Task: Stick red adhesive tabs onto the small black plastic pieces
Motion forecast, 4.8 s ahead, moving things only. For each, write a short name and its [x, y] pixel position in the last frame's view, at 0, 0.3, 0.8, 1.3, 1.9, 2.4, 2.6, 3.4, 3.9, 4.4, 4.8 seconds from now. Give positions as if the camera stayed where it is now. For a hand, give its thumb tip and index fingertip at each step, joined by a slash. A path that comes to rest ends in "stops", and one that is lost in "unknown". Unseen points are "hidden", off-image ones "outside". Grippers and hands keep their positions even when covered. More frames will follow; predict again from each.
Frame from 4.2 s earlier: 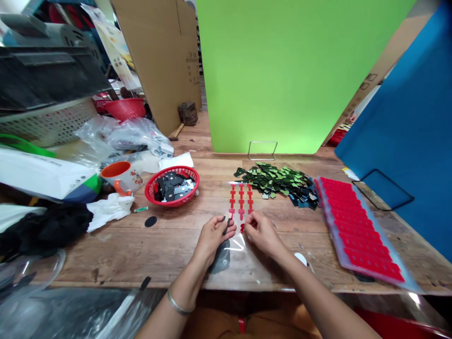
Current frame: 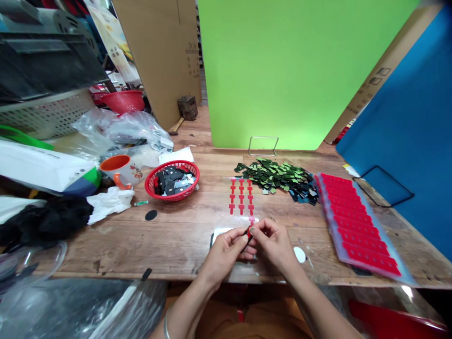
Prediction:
small black plastic piece: [248, 235] [246, 234] [227, 223] hidden hidden hidden hidden hidden hidden hidden hidden
red T-shaped adhesive tab: [250, 232] [247, 232] [229, 219] hidden hidden hidden hidden hidden hidden hidden hidden
small black plastic piece: hidden hidden hidden [288, 189] [248, 233] [238, 209] [238, 209] [236, 209] [239, 223] [239, 231] [240, 231]
red T-shaped adhesive tab: [252, 221] [252, 221] [252, 221] [252, 221] [252, 221] [252, 221] [252, 222] [253, 223] [253, 226] [246, 230] [246, 230]
left hand: [253, 238]/[257, 235] [248, 231]/[250, 240] [227, 216]/[229, 231] [202, 193]/[202, 185] [249, 236]/[250, 239] [241, 213]/[239, 216] [240, 214]/[240, 215] [239, 214]/[239, 214] [244, 231]/[245, 222] [248, 239]/[250, 228] [249, 239]/[250, 229]
right hand: [250, 228]/[253, 235] [254, 221]/[249, 235] [252, 222]/[249, 237] [288, 189]/[284, 186] [259, 228]/[249, 227] [256, 218]/[254, 220] [255, 218]/[252, 217] [259, 222]/[257, 222] [253, 228]/[258, 226] [247, 231]/[250, 229] [246, 231]/[249, 229]

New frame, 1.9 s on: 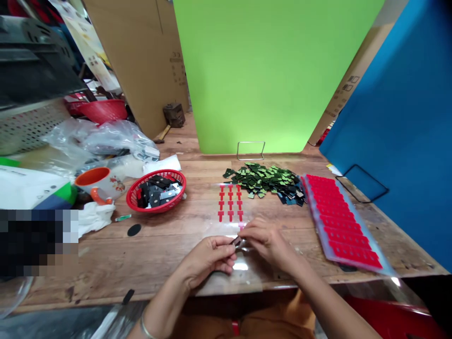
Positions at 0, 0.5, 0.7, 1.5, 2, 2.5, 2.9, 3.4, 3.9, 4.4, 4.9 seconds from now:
small black plastic piece: [236, 241] [226, 217] [226, 216] [225, 217] [228, 232] [228, 240] stops
red T-shaped adhesive tab: [242, 227] [242, 227] [241, 229] [241, 230] [240, 234] [234, 239] stops
left hand: [237, 244]/[239, 247] [229, 221]/[228, 224] [229, 222]/[229, 223] [228, 222]/[228, 221] [233, 239]/[234, 229] [237, 247]/[239, 235] [237, 248]/[239, 236] [239, 247]/[240, 236] [239, 247]/[240, 235] [239, 246]/[241, 236] [238, 252]/[240, 235]
right hand: [247, 236]/[238, 235] [246, 224]/[244, 226] [245, 224]/[242, 224] [248, 229]/[246, 229] [241, 236]/[247, 233] [236, 239]/[239, 237] stops

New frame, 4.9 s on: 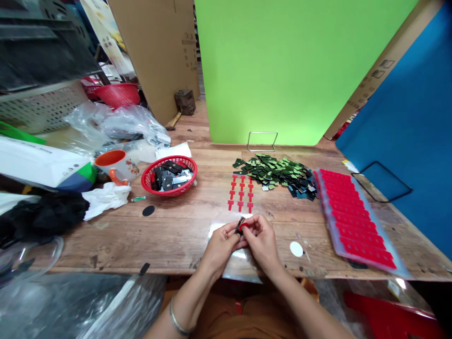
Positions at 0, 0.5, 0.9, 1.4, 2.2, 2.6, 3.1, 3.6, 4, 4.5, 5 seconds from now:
small black plastic piece: [239, 225] [239, 227] [242, 225] [243, 225] [244, 227] [231, 219] hidden hidden hidden hidden hidden
red T-shaped adhesive tab: [243, 226] [241, 225] [245, 222] [246, 222] [245, 224] [233, 216] hidden hidden hidden hidden hidden
small black plastic piece: hidden hidden hidden hidden hidden hidden [277, 188] [279, 188] [246, 243] [230, 221] [236, 201]
left hand: [247, 238]/[249, 223] [247, 229]/[247, 224] [249, 227]/[250, 222] [250, 227]/[251, 221] [250, 230]/[251, 228] [234, 218]/[234, 222] [192, 184]/[190, 177] [229, 244]/[231, 242] [248, 252]/[245, 240] [238, 228]/[234, 218] [239, 204]/[239, 200]
right hand: [244, 227]/[247, 225] [244, 226]/[246, 226] [251, 220]/[251, 222] [252, 219]/[252, 224] [250, 222]/[249, 230] [250, 220]/[247, 231] [278, 184]/[277, 191] [284, 186]/[284, 192] [253, 240]/[253, 243] [252, 206]/[250, 207] [252, 207]/[249, 210]

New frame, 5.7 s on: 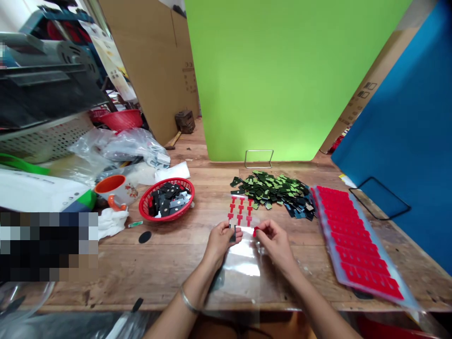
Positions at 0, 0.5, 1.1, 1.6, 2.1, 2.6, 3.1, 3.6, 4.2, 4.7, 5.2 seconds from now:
small black plastic piece: [232, 231] [238, 250] [238, 252] [238, 252] [238, 250] [239, 248] [240, 251] [240, 252] [241, 255] [206, 234] hidden
red T-shaped adhesive tab: [256, 232] [244, 251] [242, 253] [242, 253] [242, 252] [241, 250] [240, 249] [241, 247] [222, 237] [205, 228] hidden
left hand: [238, 230]/[237, 226] [246, 264]/[244, 242] [245, 262]/[244, 242] [245, 263]/[245, 241] [246, 256]/[246, 242] [246, 253]/[245, 240] [246, 254]/[246, 241] [246, 254]/[245, 240] [247, 255]/[246, 238] [212, 241]/[213, 223] [188, 214]/[185, 204]
right hand: [258, 231]/[259, 231] [243, 251]/[247, 251] [243, 252]/[246, 252] [242, 252]/[245, 251] [243, 252]/[245, 252] [246, 253]/[243, 253] [247, 244]/[246, 247] [246, 243]/[246, 247] [241, 243]/[242, 244] [251, 240]/[246, 245] [266, 219]/[263, 222]

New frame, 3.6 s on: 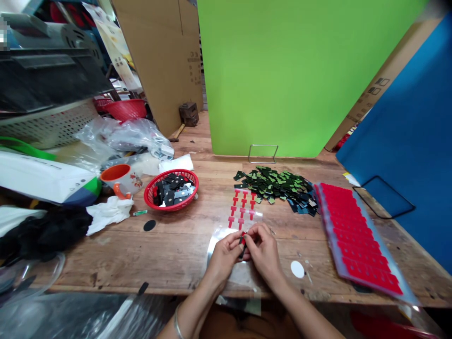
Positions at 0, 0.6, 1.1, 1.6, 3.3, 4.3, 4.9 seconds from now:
small black plastic piece: [243, 242] [245, 244] [210, 223] hidden hidden hidden hidden
red T-shaped adhesive tab: [245, 237] [227, 226] [211, 217] hidden hidden hidden hidden
small black plastic piece: hidden hidden hidden hidden [226, 217] [239, 238] [240, 241]
red T-shaped adhesive tab: [241, 223] [241, 223] [241, 223] [241, 223] hidden [247, 237] [244, 242]
left hand: [249, 244]/[248, 231] [250, 245]/[249, 230] [216, 230]/[217, 214] [193, 203]/[190, 193] [226, 221]/[226, 220] [240, 238]/[238, 230] [247, 250]/[246, 235]
right hand: [249, 234]/[249, 237] [245, 233]/[245, 235] [254, 232]/[249, 236] [269, 212]/[266, 215] unknown

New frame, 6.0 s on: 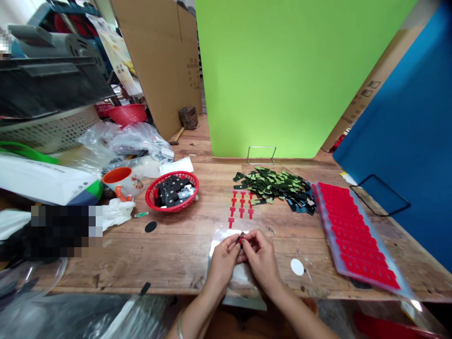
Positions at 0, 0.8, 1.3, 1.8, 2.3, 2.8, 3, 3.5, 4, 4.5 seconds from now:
small black plastic piece: [256, 202] [256, 202] [256, 202] [256, 202] [255, 202] [255, 203] [260, 207] [232, 242] [230, 248] [219, 231]
left hand: [247, 243]/[246, 236] [247, 244]/[248, 236] [246, 244]/[247, 236] [245, 244]/[246, 236] [181, 188]/[171, 177] [241, 261]/[247, 248] [241, 269]/[248, 253] [230, 247]/[234, 245] [225, 253]/[231, 254] [219, 237]/[219, 238]
right hand: [245, 242]/[244, 242] [249, 236]/[248, 238] [247, 236]/[252, 230] [249, 229]/[246, 241] [252, 226]/[248, 231] [260, 204]/[255, 203] [263, 208]/[261, 208] [242, 245]/[238, 232] [241, 256]/[229, 246] [242, 235]/[236, 235]

